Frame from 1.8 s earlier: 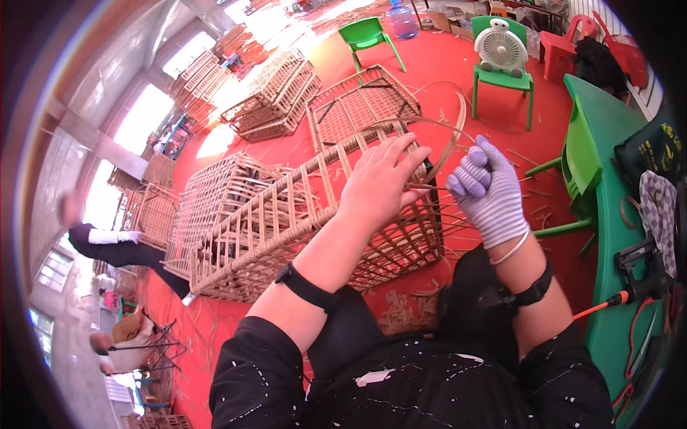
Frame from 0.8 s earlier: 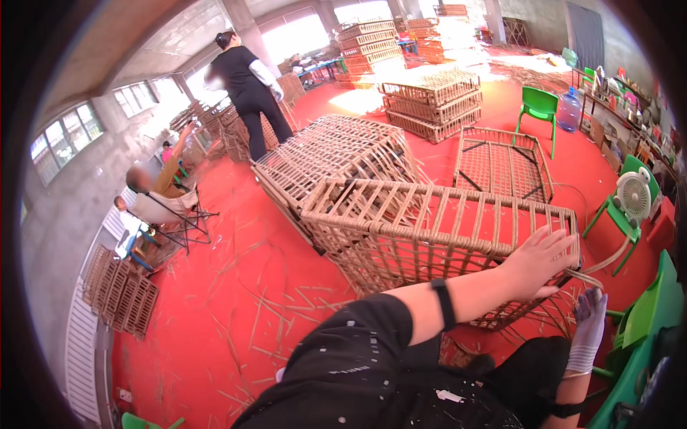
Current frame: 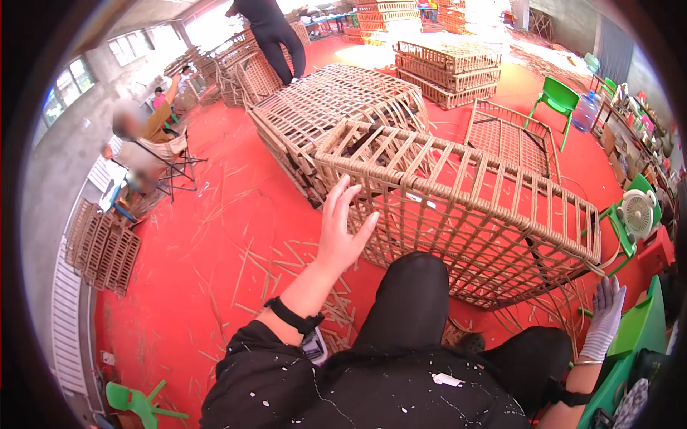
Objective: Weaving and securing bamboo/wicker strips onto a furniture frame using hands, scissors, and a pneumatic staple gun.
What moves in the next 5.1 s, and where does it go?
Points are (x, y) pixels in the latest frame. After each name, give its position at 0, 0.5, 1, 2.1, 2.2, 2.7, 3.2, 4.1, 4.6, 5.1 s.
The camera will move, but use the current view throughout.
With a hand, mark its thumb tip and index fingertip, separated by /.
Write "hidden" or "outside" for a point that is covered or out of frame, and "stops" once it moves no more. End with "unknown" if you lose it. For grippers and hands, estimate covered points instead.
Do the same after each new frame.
woven wicker basket frame with black metal rim: (462, 218) (460, 218) (478, 226) (447, 207) (456, 198) (489, 207) (503, 251) (530, 295) (522, 281) (513, 269)
left hand: (376, 217)/(359, 187) (480, 201)/(471, 158) (483, 191)/(473, 149) (303, 128)/(316, 128) (309, 134)/(324, 135) (379, 207)/(378, 211) (446, 270)/(428, 217) (433, 279)/(435, 222) (394, 189)/(378, 159) (465, 263)/(452, 249)
right hand: (626, 291)/(614, 277) (621, 279)/(611, 275) (631, 247)/(630, 267) (634, 191)/(618, 189) (645, 136)/(632, 142) (449, 185)/(477, 187) (482, 289)/(498, 248) (575, 331)/(588, 326) (546, 325)/(562, 323) (532, 322)/(557, 330)

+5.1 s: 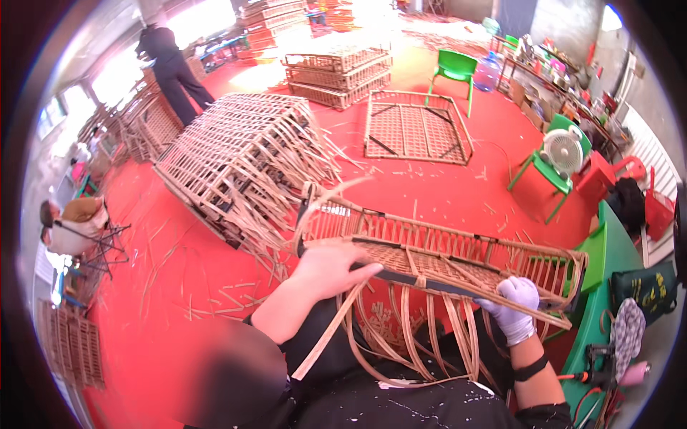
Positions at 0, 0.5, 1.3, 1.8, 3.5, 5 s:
woven wicker basket frame with black metal rim: (435, 255) (412, 275) (440, 291) (436, 280) (422, 280) (418, 279)
left hand: (376, 270)/(361, 259) (322, 281)/(308, 285) (485, 334)/(489, 311) (491, 327)/(491, 307) (483, 322)/(485, 307) (476, 327)/(467, 300)
right hand: (472, 300)/(503, 299) (449, 306)/(460, 303) (531, 364)/(532, 364) (532, 342)/(524, 330) (532, 324)/(516, 322) (516, 301)/(504, 321)

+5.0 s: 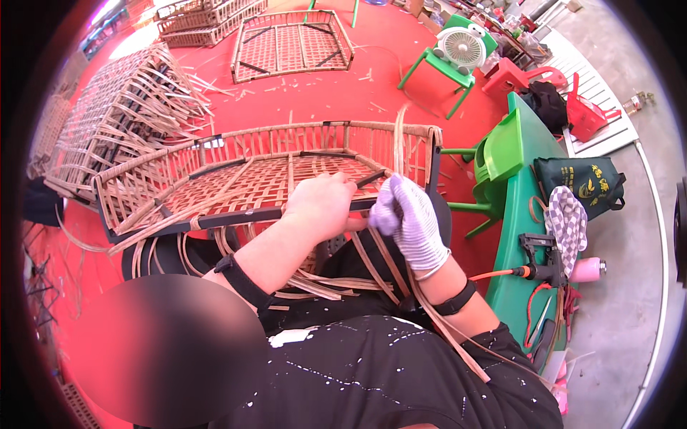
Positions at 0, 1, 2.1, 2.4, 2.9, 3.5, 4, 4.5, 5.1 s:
woven wicker basket frame with black metal rim: (274, 180) (270, 183) (258, 180) (257, 178) (260, 179) (257, 177) (257, 175) (251, 178) (246, 182)
left hand: (362, 224)/(344, 194) (352, 221)/(330, 189) (329, 195)/(329, 191) (331, 205)/(330, 193) (306, 225)/(310, 182) (306, 223)/(304, 193) (304, 215)/(301, 196) (308, 213)/(299, 194) (277, 195)/(271, 195)
right hand: (398, 178)/(388, 207) (390, 235)/(377, 216) (391, 193)/(402, 245) (429, 197)/(396, 275) (357, 243)/(349, 219) (339, 225)/(326, 212) (334, 169)/(336, 202) (308, 227)/(314, 254) (300, 241)/(287, 225)

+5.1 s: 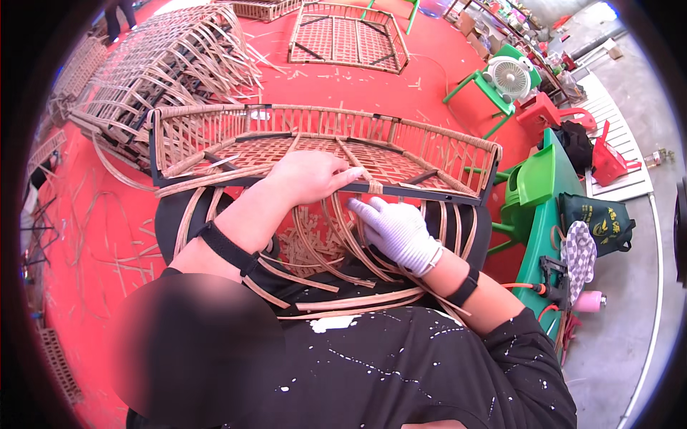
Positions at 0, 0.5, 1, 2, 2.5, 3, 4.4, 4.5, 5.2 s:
woven wicker basket frame with black metal rim: (324, 156) (319, 153) (323, 151) (327, 152) (335, 155) (354, 166) (358, 161) stops
left hand: (358, 175)/(342, 174) (359, 172)/(337, 181) (367, 169)/(345, 179) (352, 166)/(328, 175) (356, 167)/(340, 180) (374, 171)/(360, 180) (359, 171)/(343, 183) stops
right hand: (366, 223)/(357, 205) (383, 205)/(375, 197) (395, 185)/(402, 233) (380, 173)/(364, 188) (414, 192)/(420, 231) (437, 254)/(423, 290) (418, 208)/(423, 262) (422, 212)/(429, 269) (375, 204)/(363, 203)

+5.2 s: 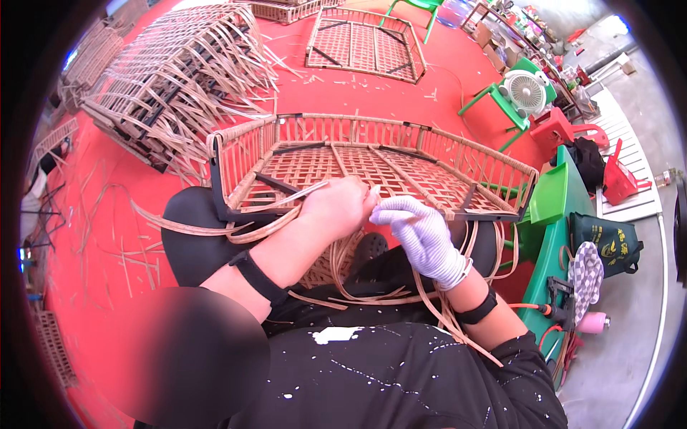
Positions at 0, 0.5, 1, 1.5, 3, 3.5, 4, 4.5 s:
left hand: (376, 190)/(359, 197) (374, 196)/(358, 199) (411, 364)/(453, 370) (438, 428)/(464, 426) (367, 222)/(364, 192) (312, 231)/(311, 194) (335, 231)/(352, 197) (349, 229)/(356, 186)
right hand: (392, 223)/(379, 220) (399, 246)/(409, 288) (403, 283)/(405, 278) (381, 261)/(380, 247) (371, 259)/(387, 289) (374, 253)/(361, 224) (392, 182)/(392, 225) (379, 242)/(390, 290)

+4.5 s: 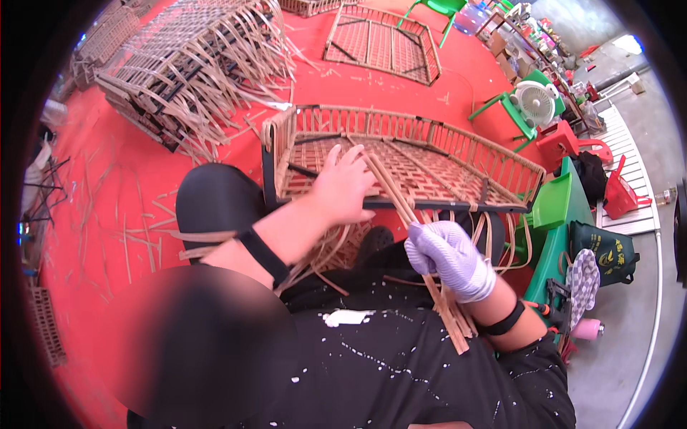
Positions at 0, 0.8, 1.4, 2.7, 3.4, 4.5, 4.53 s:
woven wicker basket frame with black metal rim: (397, 166) (395, 167) (400, 162) (404, 169) (405, 162) (411, 173) (410, 172)
left hand: (367, 216)/(377, 176) (148, 182)/(139, 203) (347, 215)/(358, 186) (340, 225)/(341, 195) (344, 208)/(351, 185) (319, 218)/(330, 197) (318, 218)/(328, 197)
right hand: (408, 223)/(414, 271) (375, 227)/(361, 210) (389, 230)/(390, 218) (393, 257)/(387, 246) (401, 174)/(407, 212) (356, 229)/(356, 222) (355, 229)/(355, 222)

